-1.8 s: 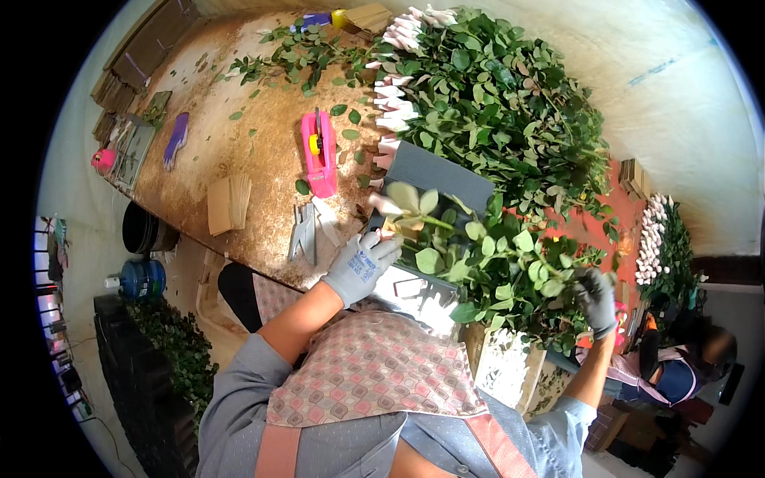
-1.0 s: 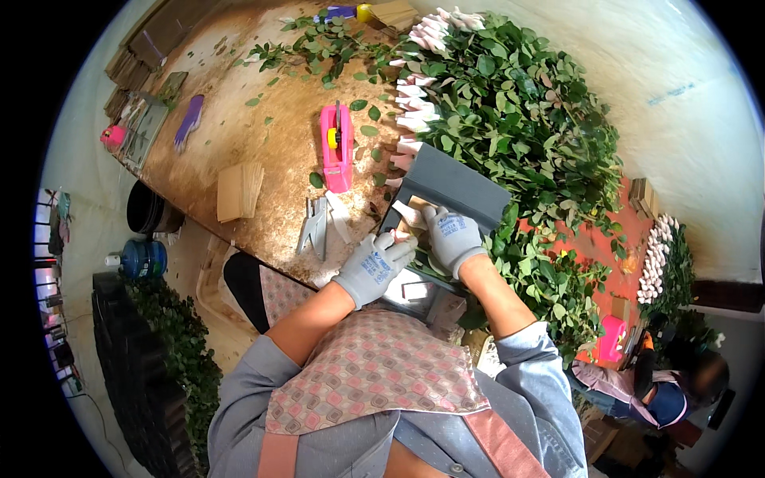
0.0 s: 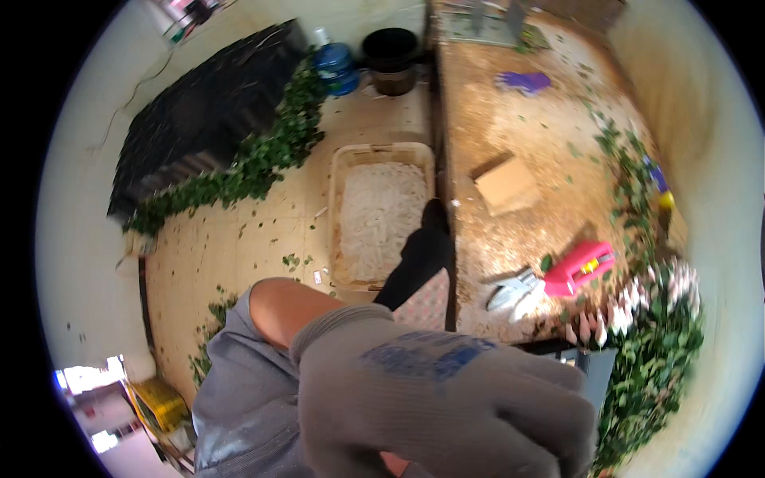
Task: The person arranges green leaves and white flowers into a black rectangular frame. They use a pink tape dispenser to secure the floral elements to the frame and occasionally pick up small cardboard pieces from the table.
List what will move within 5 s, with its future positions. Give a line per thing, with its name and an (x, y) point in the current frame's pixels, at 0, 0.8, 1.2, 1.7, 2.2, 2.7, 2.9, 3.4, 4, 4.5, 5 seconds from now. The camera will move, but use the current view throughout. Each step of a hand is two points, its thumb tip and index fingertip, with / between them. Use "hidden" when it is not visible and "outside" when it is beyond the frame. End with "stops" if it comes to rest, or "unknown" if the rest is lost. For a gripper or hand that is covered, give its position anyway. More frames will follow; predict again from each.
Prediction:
leafy pink rose: hidden hidden hidden (551, 403) (547, 401) (543, 397) (547, 387) (549, 390) (553, 382) hidden hidden
white bud sleeve: hidden hidden hidden (561, 365) (561, 365) (561, 365) (561, 365) (557, 363) (570, 295) hidden hidden
left hand: outside (161, 410)/(238, 402) (132, 350)/(226, 385) (457, 468)/(411, 461) unknown
right hand: (553, 391)/(565, 374) (559, 362)/(571, 346) (557, 365)/(574, 348) (556, 389)/(565, 373) (550, 385)/(558, 377) (550, 377)/(552, 371) (550, 369)/(558, 352) (548, 376)/(562, 362) (550, 367)/(559, 359) stops

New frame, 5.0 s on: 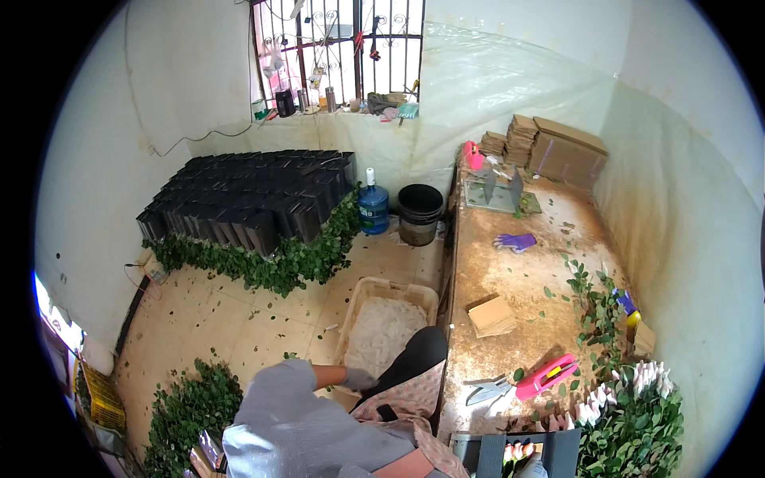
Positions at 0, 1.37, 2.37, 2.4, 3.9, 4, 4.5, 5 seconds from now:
leafy pink rose: hidden hidden (610, 463) (608, 461) outside outside outside outside
white bud sleeve: hidden hidden hidden hidden (527, 424) (528, 425) (528, 452) (536, 449)
left hand: (380, 386)/(369, 392) (486, 454)/(509, 457) (483, 451)/(509, 457) (483, 452)/(509, 457) (492, 451)/(512, 458) (492, 452)/(512, 459) (493, 452)/(513, 459) (506, 456)/(512, 452)
right hand: (523, 461)/(531, 457) (517, 460)/(522, 455) (602, 462)/(610, 457) (599, 466)/(607, 462) outside outside outside (531, 454)/(541, 457)

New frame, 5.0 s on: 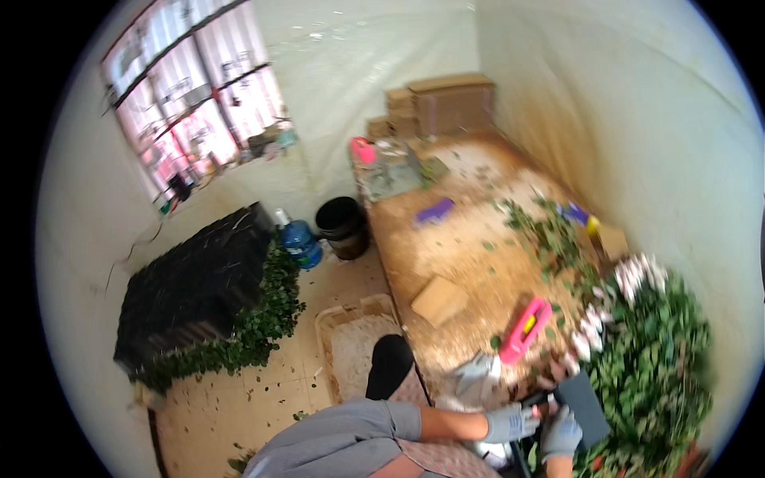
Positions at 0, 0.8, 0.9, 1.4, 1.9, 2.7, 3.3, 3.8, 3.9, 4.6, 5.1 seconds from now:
leafy pink rose: hidden hidden hidden hidden hidden hidden (641, 381) (662, 379) (690, 380) (615, 407) (602, 404)
white bud sleeve: (552, 405) (560, 384) (561, 381) (560, 388) (531, 370) hidden hidden hidden hidden hidden hidden
left hand: (525, 425)/(531, 419) (534, 428)/(548, 416) (547, 397)/(549, 394) (550, 394)/(550, 390) (517, 357)/(515, 355) (516, 429)/(531, 422) stops
right hand: (549, 413)/(562, 410) (560, 415)/(564, 408) (558, 413)/(564, 406) (555, 413)/(562, 407) (551, 413)/(554, 407) (544, 414)/(546, 411) (638, 384)/(642, 378) (665, 382)/(669, 375) (690, 382)/(695, 372) (625, 410)/(624, 406) (616, 380)/(615, 378)

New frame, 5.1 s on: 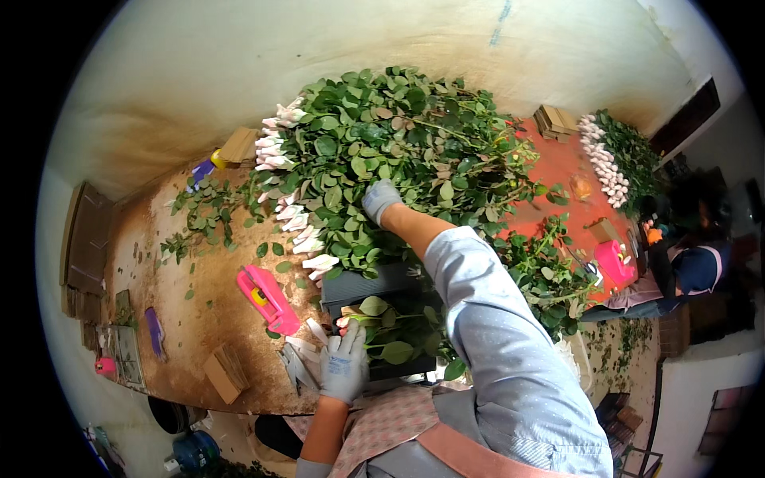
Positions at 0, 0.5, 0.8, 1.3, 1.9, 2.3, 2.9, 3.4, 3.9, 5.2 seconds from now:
leafy pink rose: (371, 189) (379, 81) (372, 141) (354, 166) hidden hidden hidden hidden hidden hidden
leafy pink rose: hidden hidden hidden hidden (357, 131) (415, 302) (413, 304) (413, 300) (408, 292) (401, 300)
white bud sleeve: hidden hidden hidden hidden (270, 154) (349, 306) (346, 296) (348, 297) (324, 301) (314, 298)
left hand: (362, 352)/(362, 330) (363, 351)/(362, 329) (364, 350)/(363, 329) (367, 353)/(364, 330) (368, 353)/(365, 329) (370, 348)/(366, 327) (365, 346)/(364, 331) (335, 314)/(334, 308) (298, 318)/(296, 320) (366, 335)/(356, 309)
right hand: (374, 204)/(373, 203) (405, 102)/(393, 82) (401, 136)/(387, 129) (359, 165)/(359, 163) (399, 130)/(387, 120) (460, 291)/(457, 289) (362, 315)/(363, 306) (363, 305)/(364, 297) (368, 299)/(365, 293) (392, 318)/(382, 296)

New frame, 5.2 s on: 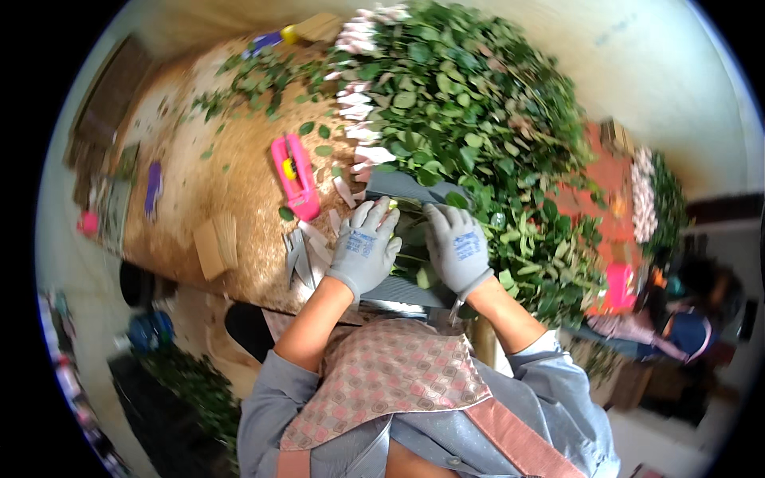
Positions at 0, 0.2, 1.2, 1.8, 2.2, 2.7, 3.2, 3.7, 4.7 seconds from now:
white bud sleeve: (344, 191) (344, 191) (344, 191) (344, 191) (358, 202) (210, 312) hidden hidden hidden
bunch of white bud sleeves: (320, 239) (320, 239) (324, 241) (345, 222) (352, 214) (210, 312) hidden hidden hidden
small cardboard piece: (209, 249) (209, 249) (209, 249) (209, 249) (209, 249) (209, 249) (209, 249) (209, 249) (193, 229)
left hand: (394, 243)/(394, 212) (395, 250)/(396, 215) (320, 257)/(322, 227) (340, 226)/(348, 207) (346, 207)/(347, 195) (217, 316)/(208, 307) (225, 366)/(214, 359) (210, 300)/(201, 296) (207, 236)/(177, 237)
right hand: (431, 233)/(430, 206) (466, 236)/(479, 212) (411, 276)/(406, 256) (414, 273)/(409, 254) (415, 271)/(410, 251) (397, 273)/(398, 254) (395, 268)/(396, 251) (400, 268)/(400, 250) (415, 264)/(419, 245)

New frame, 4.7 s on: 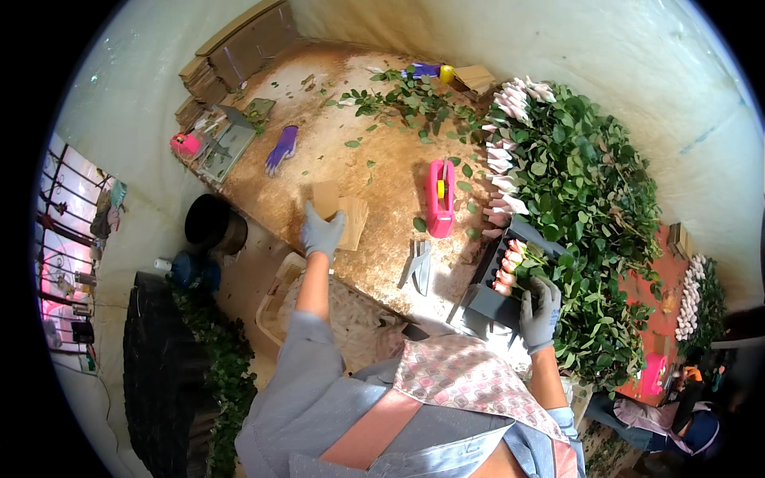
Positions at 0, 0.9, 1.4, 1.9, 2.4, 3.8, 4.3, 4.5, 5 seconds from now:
black bouquet wrapper: (516, 275) (516, 275) (516, 275) (516, 275) (516, 280) (527, 261) (512, 278) (508, 274) (501, 280)
small cardboard piece: (325, 201) (520, 271) (511, 268) (514, 268) (514, 271) (518, 254) hidden hidden hidden
left hand: (337, 213)/(303, 200) (504, 257)/(511, 241) (493, 282)/(505, 257) (495, 283)/(509, 257) (502, 281)/(516, 259) (499, 306)/(514, 296) (506, 317)/(516, 298) (509, 319)/(517, 302) (508, 323)/(517, 311)
right hand: (527, 295)/(535, 281) (520, 272)/(523, 282) (511, 274)/(529, 257) (515, 290)/(523, 269) (533, 309)/(534, 305) (541, 214)/(541, 219) (527, 278)/(535, 273) (527, 284)/(533, 277) (526, 292)/(535, 288)

